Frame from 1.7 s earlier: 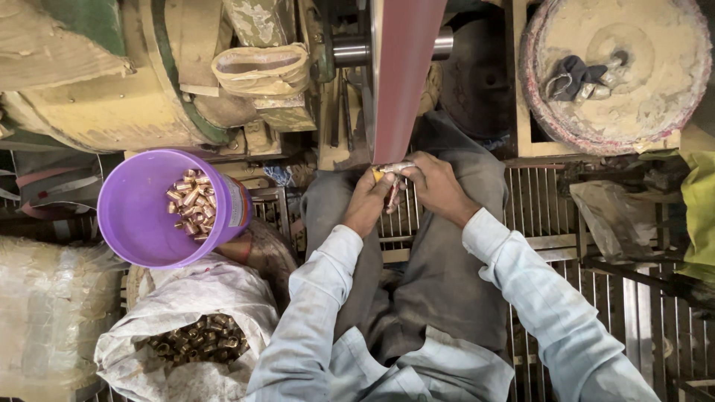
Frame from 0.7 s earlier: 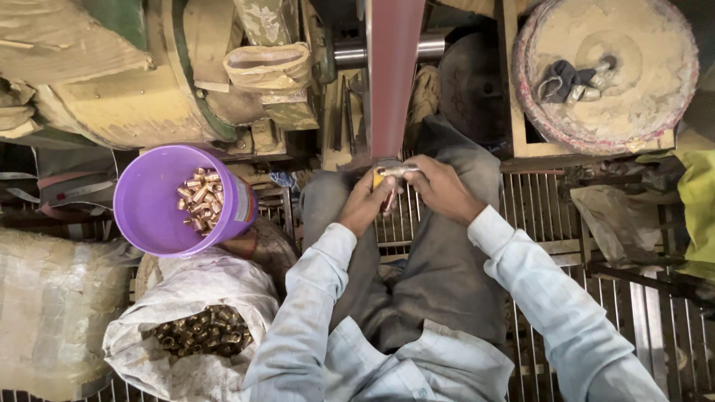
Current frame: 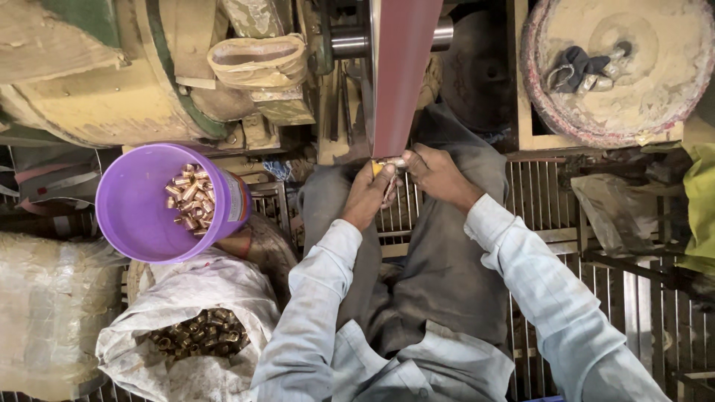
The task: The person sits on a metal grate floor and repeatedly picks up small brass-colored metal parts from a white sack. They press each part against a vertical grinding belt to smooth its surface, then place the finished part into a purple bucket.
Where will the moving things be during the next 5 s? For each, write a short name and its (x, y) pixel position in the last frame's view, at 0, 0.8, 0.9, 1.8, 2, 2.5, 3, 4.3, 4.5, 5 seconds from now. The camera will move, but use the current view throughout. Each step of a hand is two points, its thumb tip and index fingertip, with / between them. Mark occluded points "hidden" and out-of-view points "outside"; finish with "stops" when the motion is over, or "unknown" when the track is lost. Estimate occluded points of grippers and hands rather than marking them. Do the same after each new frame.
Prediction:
gray cylindrical holder stick: (400, 163) (404, 162) (403, 162) (405, 165) (403, 170) (401, 164) (398, 162) (410, 181) (406, 174) (400, 163)
small brass sleeve: (384, 163) (386, 163) (385, 162) (385, 164) (386, 169) (383, 164) (382, 163) (387, 181) (384, 174) (381, 163)
left hand: (390, 166)/(397, 166) (391, 170)/(398, 167) (391, 169)/(397, 166) (392, 171)/(401, 168) (394, 178)/(399, 168) (390, 170)/(399, 164) (389, 168)/(397, 165) (395, 192)/(397, 181) (391, 184)/(396, 173) (388, 169)/(395, 167)
right hand: (405, 154)/(410, 168) (405, 165)/(406, 156) (405, 166)/(406, 159) (407, 150)/(407, 172) (411, 172)/(411, 163) (408, 170)/(403, 162) (403, 157)/(409, 163) (411, 191)/(413, 174) (409, 180)/(405, 165) (404, 166)/(405, 160)

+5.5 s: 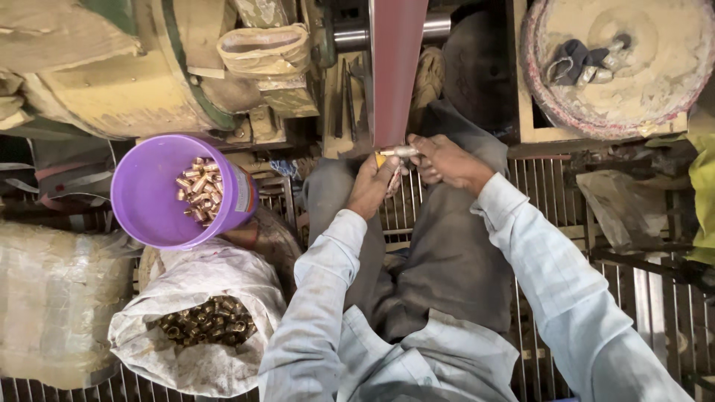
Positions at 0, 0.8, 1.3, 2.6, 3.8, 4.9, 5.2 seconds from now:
gray cylindrical holder stick: (407, 151) (387, 279) (396, 256) (399, 149) (333, 278) (346, 290) (336, 298)
small brass sleeve: (388, 152) (358, 275) (370, 255) (384, 149) (315, 272) hidden hidden
left hand: (394, 157)/(403, 154) (365, 297)/(366, 259) (372, 272)/(378, 241) (392, 153)/(401, 152) (319, 270)/(327, 263) (120, 334)/(134, 324) (214, 316)/(206, 316)
right hand: (412, 138)/(413, 159) (392, 290)/(395, 272) (402, 267)/(403, 241) (407, 148)/(407, 149) (337, 281)/(348, 294) (356, 292)/(344, 294) (350, 299)/(337, 308)

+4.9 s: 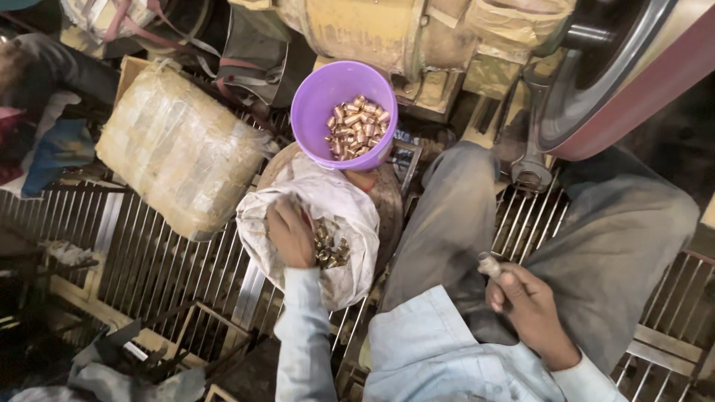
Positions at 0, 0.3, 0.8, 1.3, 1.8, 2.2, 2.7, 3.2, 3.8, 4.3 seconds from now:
gray cylindrical holder stick: (490, 268) (478, 270) (474, 269) (481, 267) (480, 258) (513, 245) (547, 287) (548, 313) (546, 286) (538, 279)
small brass sleeve: hidden hidden hidden hidden hidden (483, 258) (514, 278) (520, 282) (521, 266) (522, 266)
left hand: (281, 200)/(286, 199) (325, 231)/(317, 228) (319, 219)/(317, 220) (315, 219)/(313, 220) (356, 240)/(354, 232) (475, 263)/(471, 254) (462, 279)/(455, 258) (527, 290)/(525, 284) (506, 249)/(524, 257) (524, 263)/(528, 262)
right hand: (505, 274)/(482, 270) (497, 276)/(469, 280) (488, 272)/(468, 280) (497, 273)/(473, 279) (477, 269)/(470, 253) (496, 249)/(495, 248) (523, 287)/(523, 292) (530, 314)/(541, 294) (545, 301)/(555, 282) (536, 292)/(550, 271)

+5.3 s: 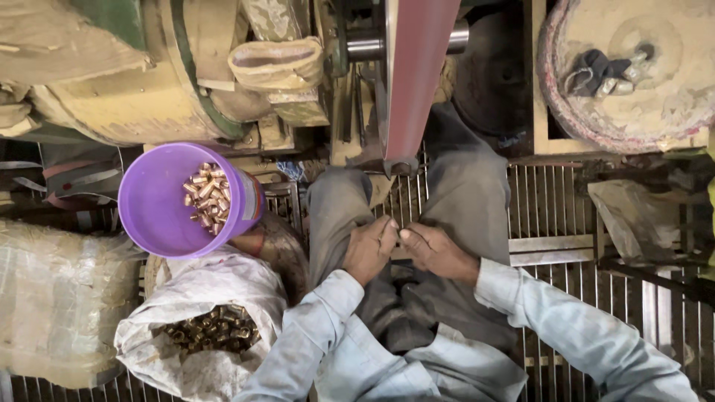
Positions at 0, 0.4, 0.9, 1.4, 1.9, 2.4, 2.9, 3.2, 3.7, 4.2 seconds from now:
gray cylindrical holder stick: (402, 236) (409, 239) (415, 248) (416, 252) (414, 202) (414, 165) (416, 163) (416, 163) (415, 163) (410, 164)
small brass sleeve: (393, 251) (397, 237) (396, 249) (395, 249) (394, 201) (396, 166) stops
left hand: (393, 223)/(391, 228) (393, 223)/(393, 226) (372, 240)/(377, 229) (399, 261)/(398, 235) (396, 212)/(399, 195) (400, 172)/(408, 168) stops
right hand: (403, 233)/(405, 247) (405, 222)/(406, 246) (415, 256)/(412, 238) (420, 255)/(414, 238) (418, 209)/(414, 193) (418, 168)/(413, 160) (415, 166)/(412, 159) (420, 166)/(415, 156) (416, 168)/(412, 161) (415, 162)/(414, 171)

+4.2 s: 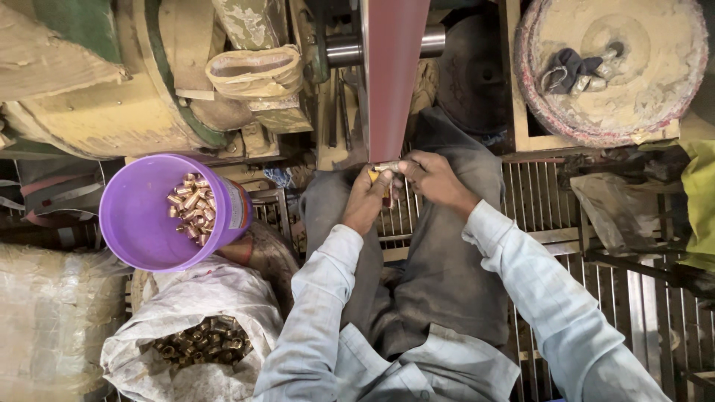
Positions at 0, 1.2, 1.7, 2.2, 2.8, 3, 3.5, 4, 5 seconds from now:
gray cylindrical holder stick: (397, 166) (398, 183) (398, 164) (398, 164) (397, 166) (395, 167) (408, 212) (404, 168) (397, 166)
small brass sleeve: (382, 166) (382, 182) (384, 165) (382, 164) (381, 166) (381, 170) (389, 211) (384, 167) (382, 165)
left hand: (388, 172)/(394, 169) (390, 190)/(393, 180) (390, 170)/(397, 169) (388, 167)/(398, 167) (387, 170)/(395, 171) (386, 172)/(395, 174) (398, 224)/(397, 204) (388, 174)/(398, 171) (391, 171)/(401, 168)
right hand: (402, 163)/(401, 173) (405, 185)/(402, 177) (404, 161)/(407, 162) (401, 159)/(406, 164) (401, 161)/(406, 166) (397, 162)/(399, 178) (420, 219)/(413, 202) (408, 173)/(403, 160) (402, 154)/(406, 173)

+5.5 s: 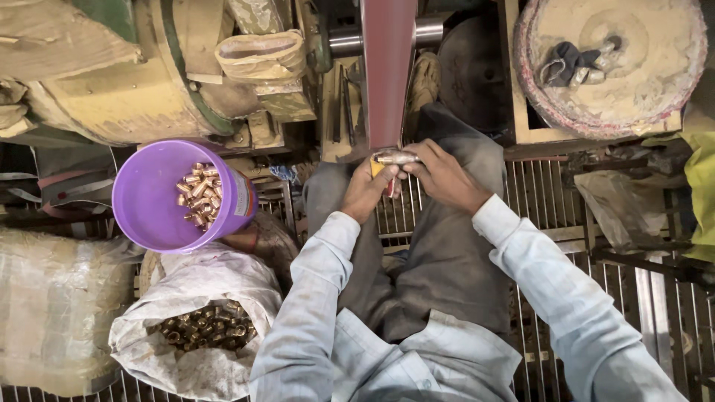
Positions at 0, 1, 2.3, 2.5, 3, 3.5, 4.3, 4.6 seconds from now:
gray cylindrical holder stick: (406, 159) (394, 154) (394, 159) (394, 155) (397, 156) (391, 208) (293, 306) (297, 307)
small brass sleeve: (385, 157) (379, 154) (376, 158) (378, 157) (379, 157) (374, 204) (286, 288) (148, 294)
left hand: (395, 168)/(399, 158) (391, 158)/(398, 157) (387, 165)/(395, 163) (389, 162)/(398, 158) (392, 161)/(401, 160) (386, 216)/(387, 198) (266, 279)/(291, 280) (108, 293)/(157, 282)
right hand: (410, 165)/(404, 150) (400, 147)/(405, 152) (402, 163)/(395, 151) (404, 159)/(397, 148) (403, 142)/(398, 163) (403, 205)/(408, 228) (295, 322)/(312, 312) (301, 325)/(319, 316)

